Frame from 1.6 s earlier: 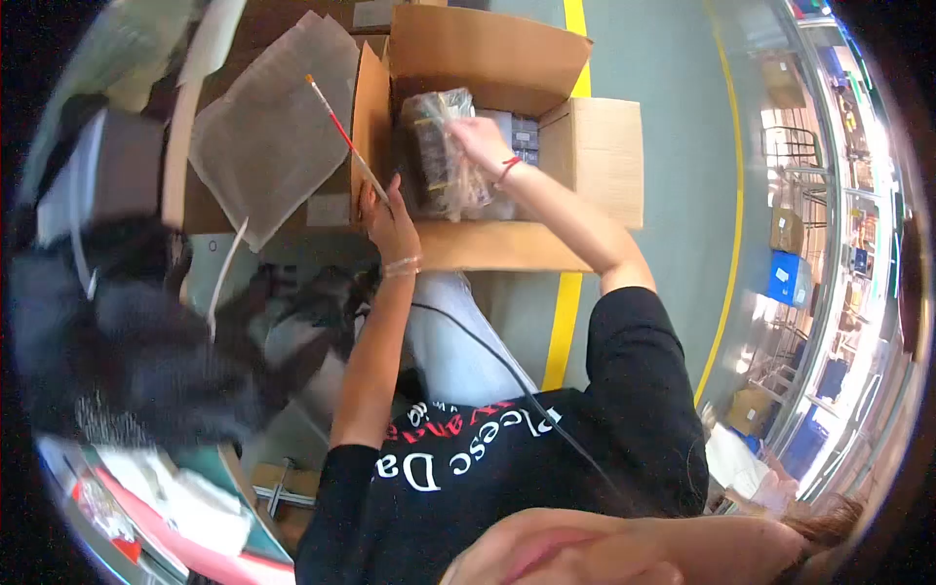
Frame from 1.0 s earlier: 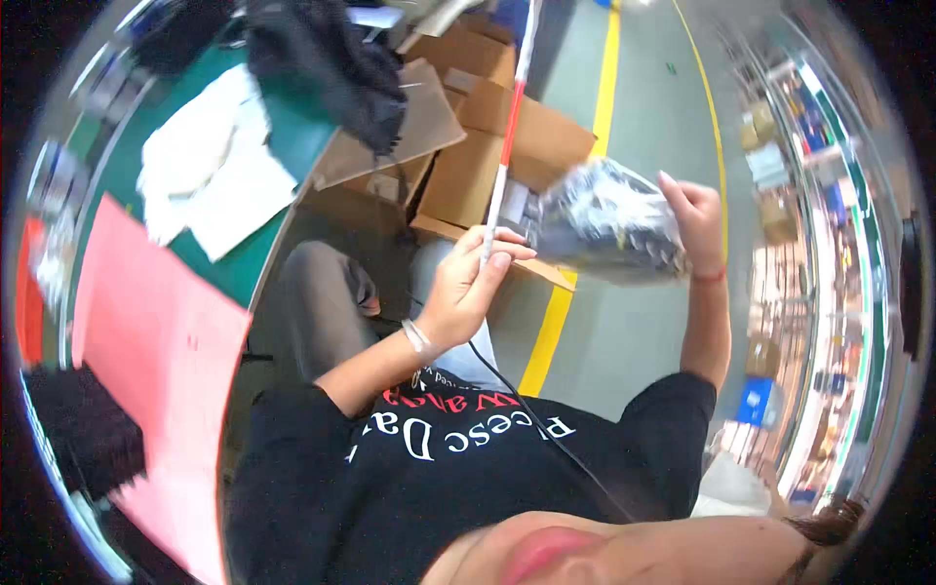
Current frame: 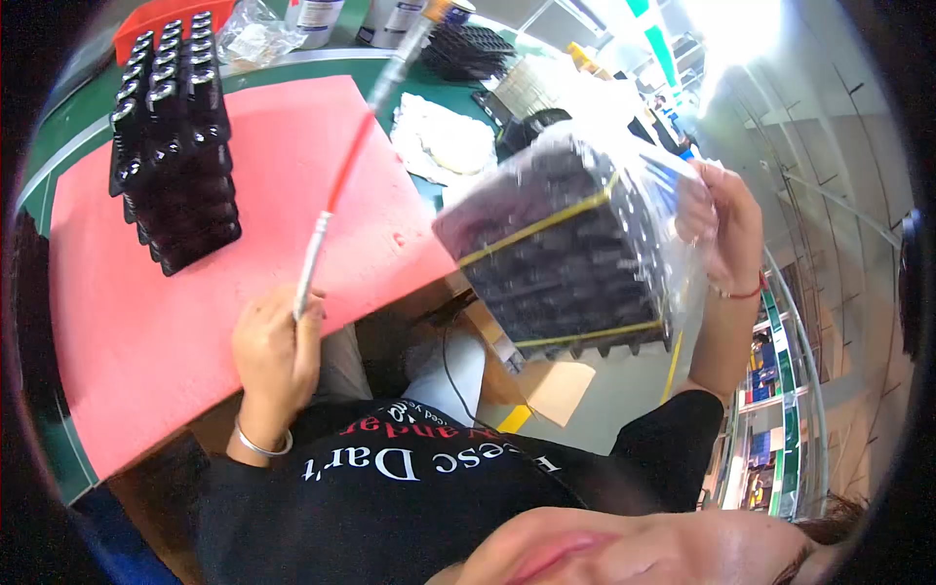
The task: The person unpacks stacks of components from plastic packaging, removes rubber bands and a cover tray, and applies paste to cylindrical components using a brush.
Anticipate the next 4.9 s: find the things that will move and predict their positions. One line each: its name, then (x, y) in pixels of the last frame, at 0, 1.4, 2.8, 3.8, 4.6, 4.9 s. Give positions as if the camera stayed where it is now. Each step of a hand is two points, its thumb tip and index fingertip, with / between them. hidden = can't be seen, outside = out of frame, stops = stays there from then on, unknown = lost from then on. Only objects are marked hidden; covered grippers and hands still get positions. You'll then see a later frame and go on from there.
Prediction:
red and white brush: (355, 151) (270, 71) (402, 12) outside outside outside
stack of black component trays: (563, 256) (453, 129) (445, 133) (450, 136) stops
clear plastic bag: (592, 234) (458, 102) (448, 97) (437, 98) (415, 111) (422, 111)
yellow rubber band: hidden (428, 121) hidden hidden (410, 213) (448, 154)
left hand: (309, 306)/(312, 306) (352, 284)/(357, 320) (428, 60)/(440, 83) (425, 20)/(423, 88) (432, 26)/(426, 87) (431, 26)/(424, 87)
right hand: (708, 163)/(697, 177) (518, 132)/(515, 132) (481, 121)/(487, 126) (442, 94)/(420, 84) (431, 48)/(418, 51) (440, 64)/(435, 75)

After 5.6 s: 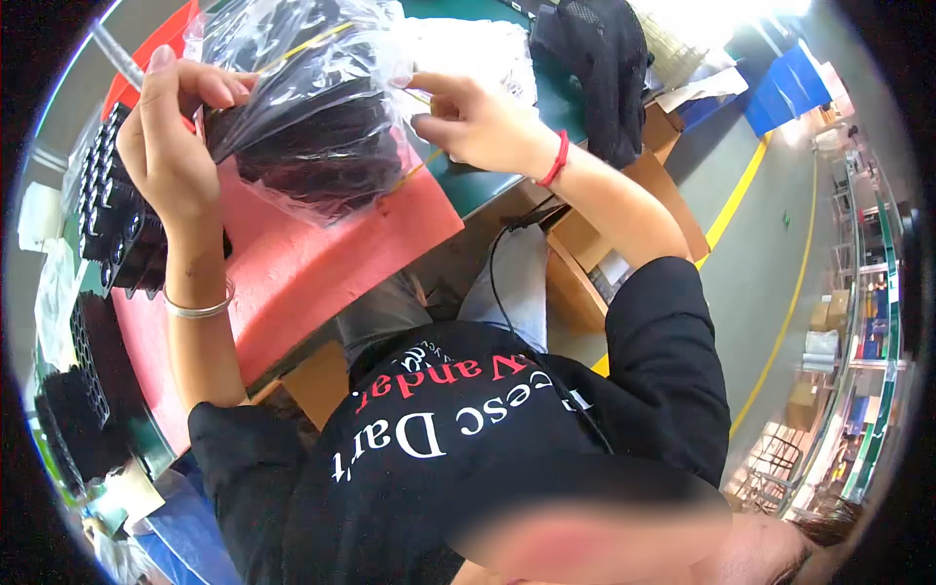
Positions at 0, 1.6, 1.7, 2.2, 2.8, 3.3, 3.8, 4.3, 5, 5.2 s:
red and white brush: (117, 56) (103, 51) (99, 52) (144, 64) (136, 37) (199, 5) outside outside (411, 44) (413, 66)
stack of black component trays: (310, 114) (303, 102) (300, 102) (291, 109) (306, 101) stops
clear plastic bag: (314, 95) (307, 82) (300, 82) (204, 108) (141, 203) (133, 351) (133, 351) (285, 99) (320, 189) (319, 208)
yellow rubber band: (417, 165) hidden hidden hidden hidden (183, 341) stops
yellow rubber band: (304, 47) (309, 55) (303, 60) (302, 56) hidden hidden (280, 63) stops
left hand: (153, 63)/(216, 89) (140, 76)/(207, 111) (138, 77)/(209, 110) (167, 58)/(233, 96) (174, 59)/(240, 88) (133, 97)/(185, 80) (204, 157)/(180, 63) (186, 81)/(214, 42) (270, 210)/(259, 207) (299, 233)/(293, 218)
right hand: (418, 121)/(404, 91) outside outside unknown

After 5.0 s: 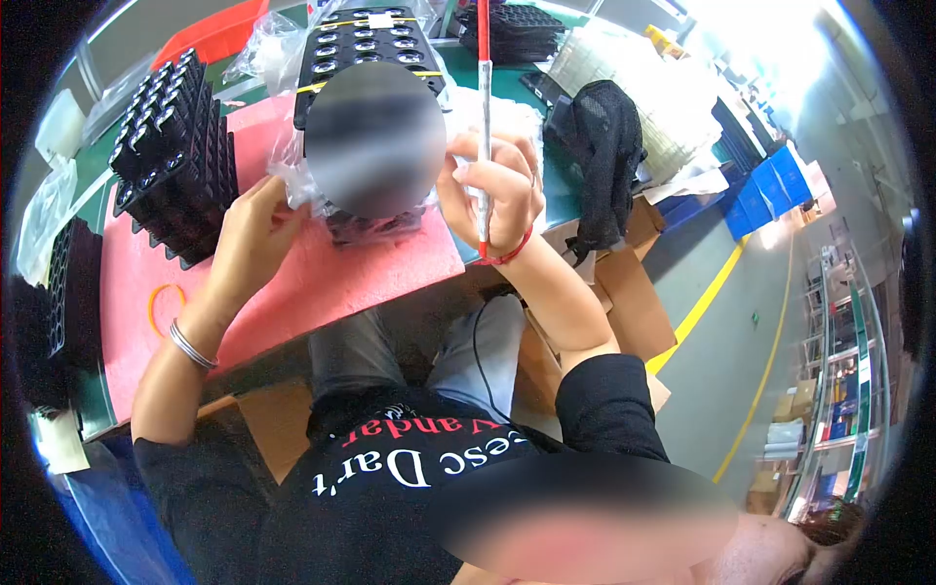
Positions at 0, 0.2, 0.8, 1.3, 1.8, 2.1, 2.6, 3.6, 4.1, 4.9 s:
red and white brush: (484, 95) (478, 113) (554, 51) outside outside (496, 59) (544, 96) (549, 106) (561, 128) (547, 129)
clear plastic bag: (358, 197) (347, 217) (376, 214) (374, 191) (374, 180) (372, 187) (391, 204) (369, 222) stops
left hand: (301, 205)/(292, 199) (317, 238)/(314, 224) (294, 80)/(315, 90) (305, 81)/(297, 79) (315, 107)/(317, 107) (311, 132)/(312, 128) (326, 215)/(309, 166) (323, 93)/(346, 89) (365, 107)/(396, 95) (297, 147)/(306, 136)
right hand: (442, 155)/(469, 167) (441, 192)/(461, 212) (520, 84)/(507, 73) (413, 27)/outside (429, 42)/(443, 22) (449, 60)/(478, 39) (445, 173)/(481, 158) (507, 189)/(516, 158) (592, 183)/(575, 159) (592, 169)/(574, 150)

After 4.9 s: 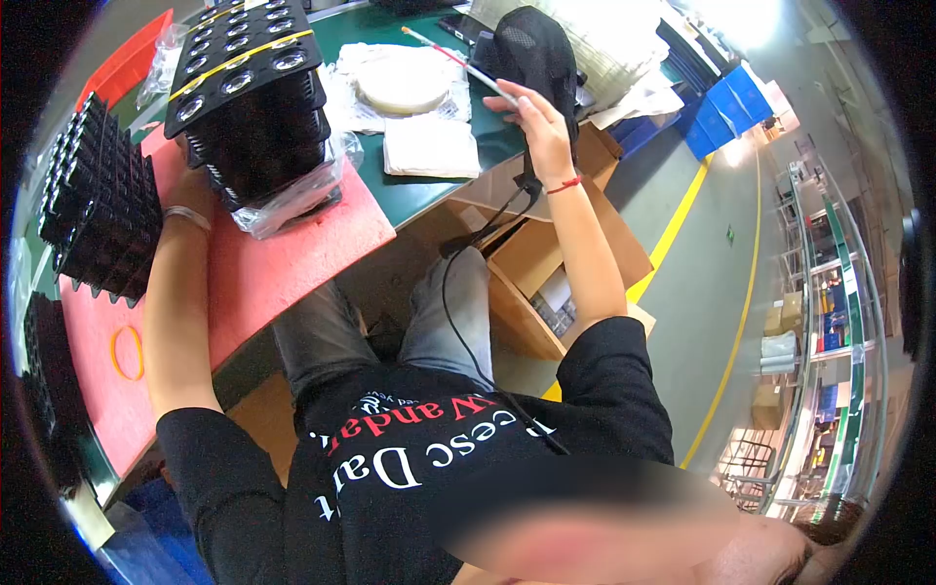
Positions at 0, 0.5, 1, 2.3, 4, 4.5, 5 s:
red and white brush: (468, 67) (464, 76) (435, 126) stops
stack of black component trays: (254, 110) (254, 110) (254, 110) (254, 110) hidden (246, 150) (246, 150)
clear plastic bag: (292, 202) (292, 202) (292, 202) (288, 200) (284, 233) stops
yellow rubber band: (238, 60) (238, 60) (238, 60) (238, 60) hidden (286, 260) (312, 262)
left hand: (216, 149)/(226, 136) (234, 140)/(240, 137) (226, 170)/(229, 175) (228, 112)/(223, 114) unknown
right hand: (522, 99)/(500, 83) (501, 111)/(491, 96) (440, 177)/(447, 145) (337, 138)/(329, 143) unknown

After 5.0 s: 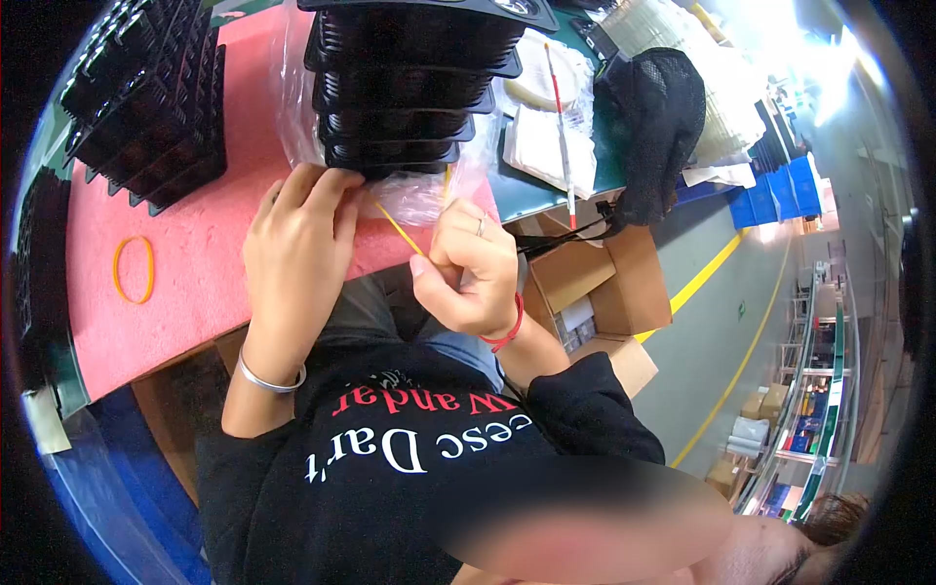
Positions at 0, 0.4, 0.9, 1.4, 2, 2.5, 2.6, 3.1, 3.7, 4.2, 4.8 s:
stack of black component trays: (402, 80) (402, 80) (402, 80) (402, 80) (402, 80) (402, 80) (402, 80) (402, 80) (402, 80) (393, 24) (415, 75)
yellow rubber band: (133, 269) (133, 269) (133, 269) (133, 269) (133, 269) (133, 254) (134, 253) (76, 238) stops
yellow rubber band: (414, 237) (436, 239) (411, 371) (456, 280) (149, 260) (134, 252) (135, 252) (77, 235) stops
left hand: (348, 198)/(349, 178) (350, 199)/(357, 176) (351, 202)/(360, 181) (411, 283)/(422, 247) (131, 288)/(123, 285) (143, 273)/(131, 275) (132, 275)/(123, 278) (58, 253)/(56, 250) outside outside outside
right hand: (422, 257)/(454, 274) (463, 302)/(494, 298) (435, 404)/(473, 394) (478, 308)/(458, 315) (418, 291)/(425, 259) (415, 269)/(418, 259) (416, 269)/(419, 258) (437, 278)/(443, 270) (593, 24)/(594, 18) outside outside

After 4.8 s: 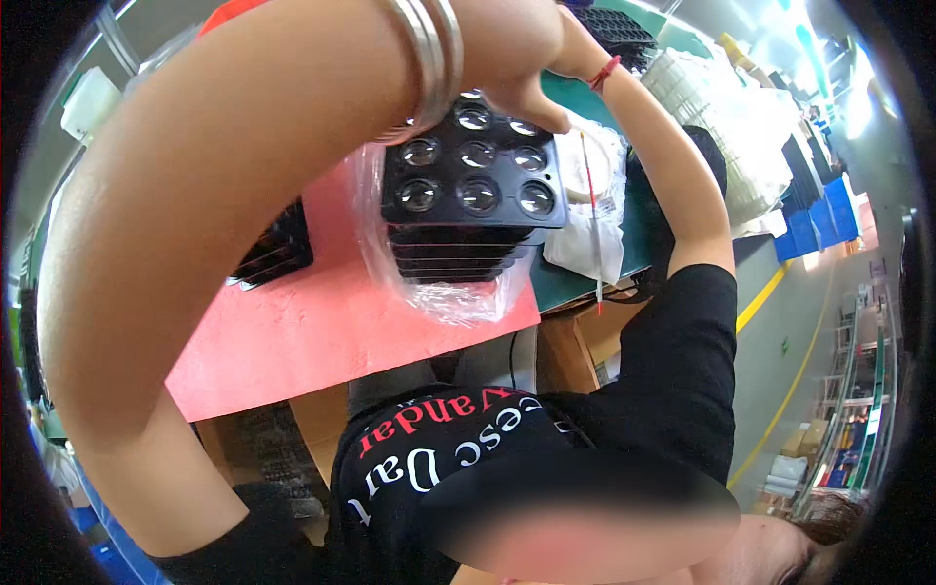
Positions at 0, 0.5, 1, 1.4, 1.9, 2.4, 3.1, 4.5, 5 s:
stack of black component trays: (468, 187) (479, 206) (469, 185) (461, 167) (464, 213) (464, 213) (464, 213) (456, 231) (449, 231)
clear plastic bag: (456, 297) (456, 297) (456, 297) (456, 297) (456, 297) (450, 285) (446, 294) (387, 204) hidden
left hand: (555, 123)/(524, 73) (546, 134)/(497, 75) (581, 151)/(499, 68) (548, 126)/(442, 43) (492, 107)/(407, 44) (443, 333)/(434, 296) (403, 309)/(397, 301) (410, 278)/(404, 285) (412, 276)/(408, 282)
right hand: (503, 40)/(498, 28) (480, 79)/(478, 66) (480, 57)/(478, 46) (500, 31)/(498, 23) (639, 217)/(635, 204) (490, 322)/(483, 310) (466, 312)/(467, 308) (456, 301)/(462, 301) (456, 298)/(459, 292)

